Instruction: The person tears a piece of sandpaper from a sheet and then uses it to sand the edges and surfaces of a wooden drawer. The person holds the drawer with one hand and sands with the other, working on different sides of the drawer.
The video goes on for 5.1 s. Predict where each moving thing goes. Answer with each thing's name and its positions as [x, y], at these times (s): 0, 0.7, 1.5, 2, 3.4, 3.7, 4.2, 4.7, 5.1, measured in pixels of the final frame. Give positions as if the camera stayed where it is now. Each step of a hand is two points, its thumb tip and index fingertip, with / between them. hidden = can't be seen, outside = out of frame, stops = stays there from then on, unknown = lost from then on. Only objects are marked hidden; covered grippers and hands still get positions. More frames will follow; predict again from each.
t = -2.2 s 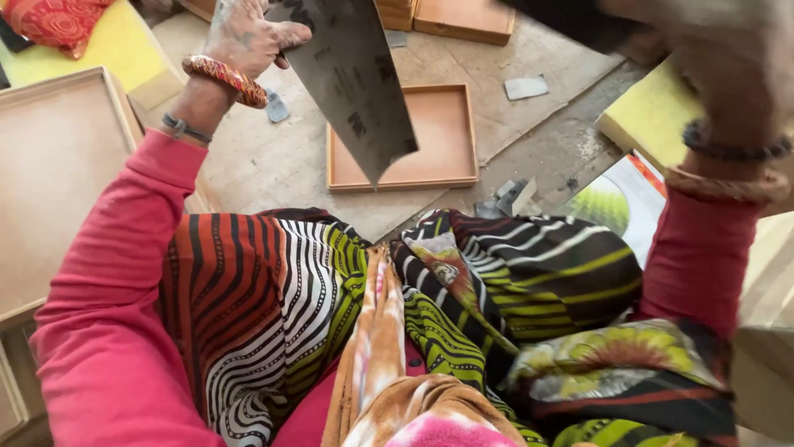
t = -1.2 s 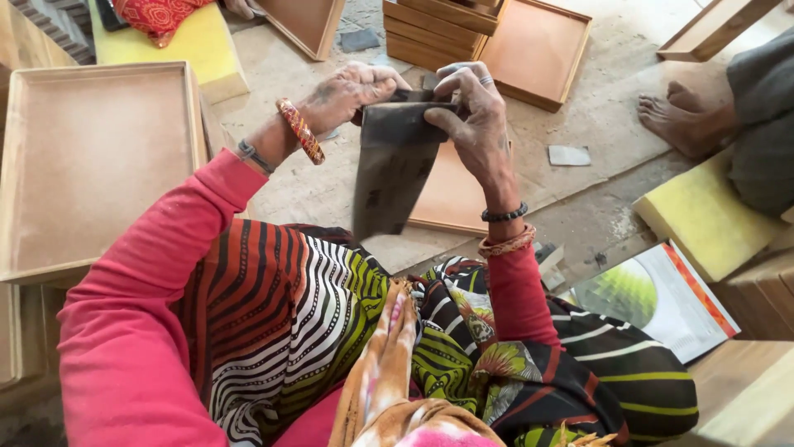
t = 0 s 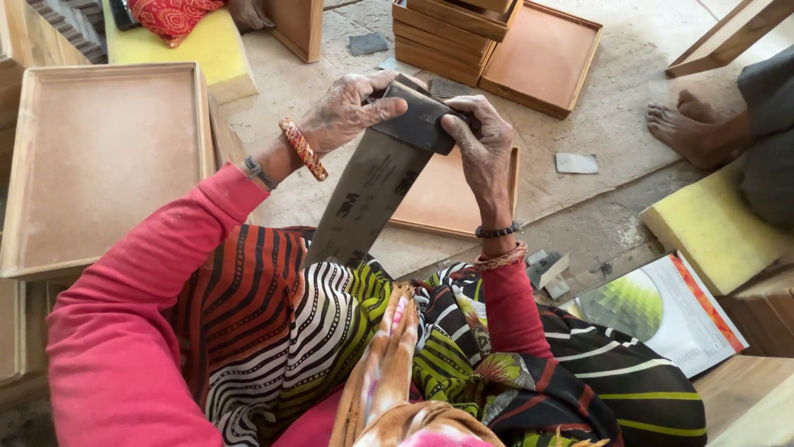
black sandpaper strip with gray 3M backing: [380, 168] [364, 149] [363, 171] [357, 179] [345, 196] [338, 189] [346, 167] [379, 157] [379, 163]
left hand: [406, 108]/[405, 81] [390, 91]/[397, 92] [384, 94]/[392, 100] [379, 122]/[390, 106] [359, 107]/[376, 98] [357, 141]/[377, 94] [360, 128]/[374, 82] [386, 115]/[405, 71] [395, 109]/[397, 75]
right hand: [443, 119]/[445, 107] [419, 126]/[419, 124] [415, 149]/[404, 133] [427, 141]/[418, 118] [397, 164]/[385, 138] [400, 169]/[384, 136] [404, 158]/[413, 117] [417, 133]/[427, 119] [409, 133]/[421, 124]

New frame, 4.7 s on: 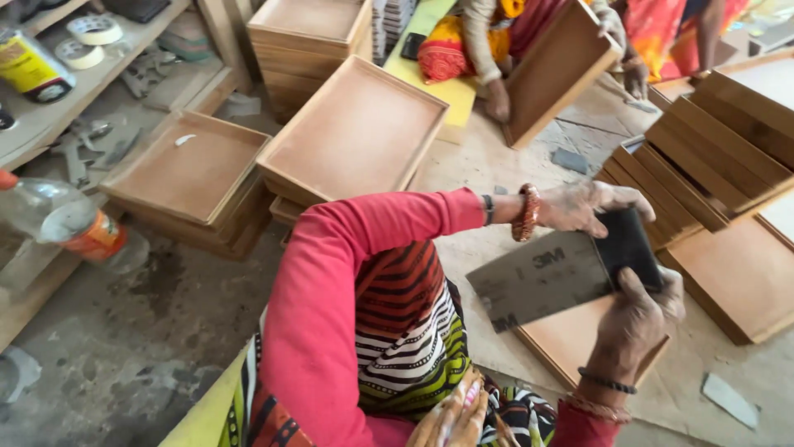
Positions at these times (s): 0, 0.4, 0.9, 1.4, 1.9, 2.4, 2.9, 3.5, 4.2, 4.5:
black sandpaper strip with gray 3M backing: [571, 267] [564, 271] [545, 282] [539, 285] [528, 295] [525, 307] [539, 280] [536, 288] [538, 293] [549, 291]
left hand: [602, 239]/[652, 218] [614, 240]/[633, 214] [602, 263]/[607, 255] [590, 270]/[600, 262] [579, 282]/[619, 256] [580, 299]/[630, 277] [590, 261]/[634, 230] [592, 272]/[635, 241] [583, 286]/[623, 244] [582, 285]/[627, 250]
right hand: [627, 273]/[647, 269] [619, 269]/[637, 269] [624, 284]/[622, 285] [617, 277]/[611, 284] [611, 276]/[609, 293] [615, 279]/[605, 288] [601, 289]/[595, 289] [616, 288]/[607, 302] [627, 298]/[612, 305] [624, 300]/[611, 300]

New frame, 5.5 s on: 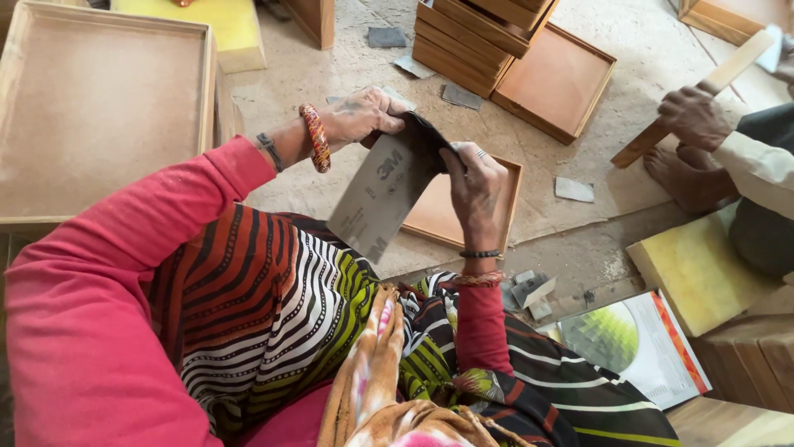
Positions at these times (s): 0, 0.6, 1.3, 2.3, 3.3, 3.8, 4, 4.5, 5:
black sandpaper strip with gray 3M backing: [392, 176] [382, 173] [390, 171] [412, 168] [413, 182] [425, 176] [427, 171] [435, 161] [429, 155]
left hand: [403, 127]/[410, 132] [379, 113]/[392, 117] [391, 134]/[395, 135] [430, 136]/[436, 125] [435, 145]/[442, 128] [439, 161]/[432, 150] [437, 146]/[434, 138] [443, 141]/[434, 130] [434, 127]/[435, 116]
right hand: [444, 150]/[450, 150] [412, 163]/[416, 152] [402, 163]/[407, 149] [435, 151]/[437, 154] [443, 148]/[442, 145] [461, 145]/[462, 150] [458, 146]/[461, 143] [466, 147]/[471, 148] [467, 147]/[470, 146]

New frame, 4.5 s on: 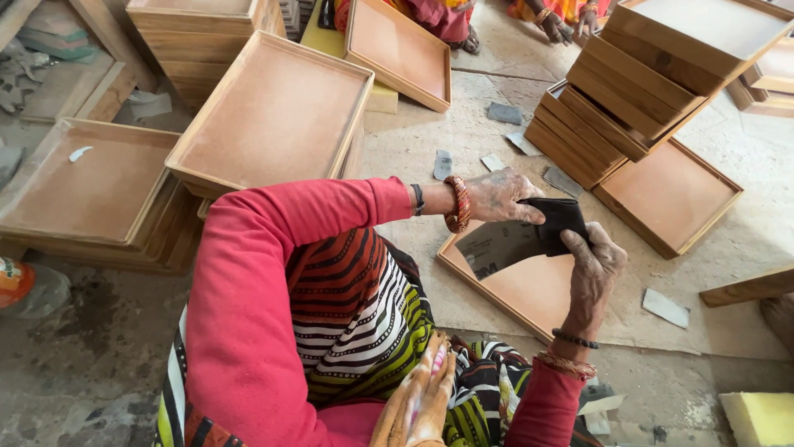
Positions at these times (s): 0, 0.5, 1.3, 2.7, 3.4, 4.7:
black sandpaper strip with gray 3M backing: [527, 236] [522, 228] [523, 227] [526, 233] [510, 256] [560, 231]
left hand: [540, 219]/[533, 208] [534, 205]/[537, 196] [520, 202]/[500, 198] [517, 203]/[497, 196] [523, 237]/[519, 229] [544, 200]/[532, 201]
right hand: [563, 231]/[567, 234] [563, 232]/[565, 232] [578, 242]/[575, 244] [604, 244]/[601, 218] [536, 245]/[540, 238] [589, 234]/[595, 234]

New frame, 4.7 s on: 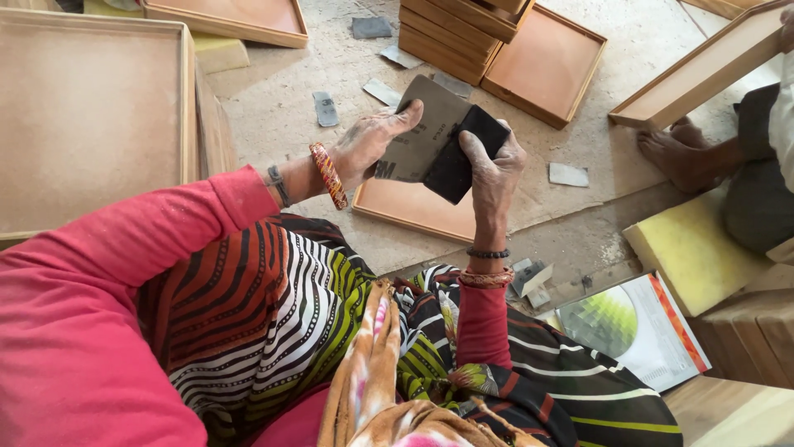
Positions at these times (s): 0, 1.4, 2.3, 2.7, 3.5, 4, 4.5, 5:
black sandpaper strip with gray 3M backing: [440, 139] [440, 140] [438, 115] [463, 120] [435, 142] [440, 149] [430, 152] [410, 141]
left hand: [413, 112]/[409, 116] [429, 106]/[413, 133] [426, 105]/[425, 129] [438, 143]/[463, 120] [416, 134]/[424, 128] [415, 122]/[447, 122] [426, 144]/[439, 116] [409, 132]/[423, 106]
right hand: [466, 134]/[471, 131] [457, 131]/[473, 119] [473, 117]/[448, 99] [461, 129]/[457, 96] [446, 127]/[465, 102] [453, 131]/[466, 100] [444, 137]/[443, 119] [438, 127]/[422, 119]

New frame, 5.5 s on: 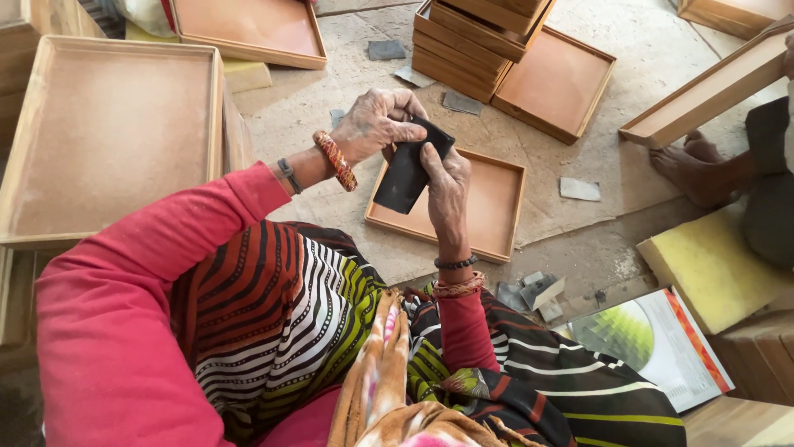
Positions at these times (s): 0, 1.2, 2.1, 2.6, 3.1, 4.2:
black sandpaper strip with gray 3M backing: [412, 164] [443, 159] [455, 176] [434, 180] [418, 184] [423, 163]
left hand: [423, 132]/[420, 123] [430, 165]/[430, 158] [433, 180]/[431, 181] [421, 174]/[426, 167] [415, 180]/[409, 170] [405, 155]/[400, 143]
right hand: [428, 147]/[417, 138] [465, 141]/[461, 133] [478, 155]/[482, 159] [446, 178]/[448, 165] [423, 174]/[427, 177] [438, 169]/[436, 170]

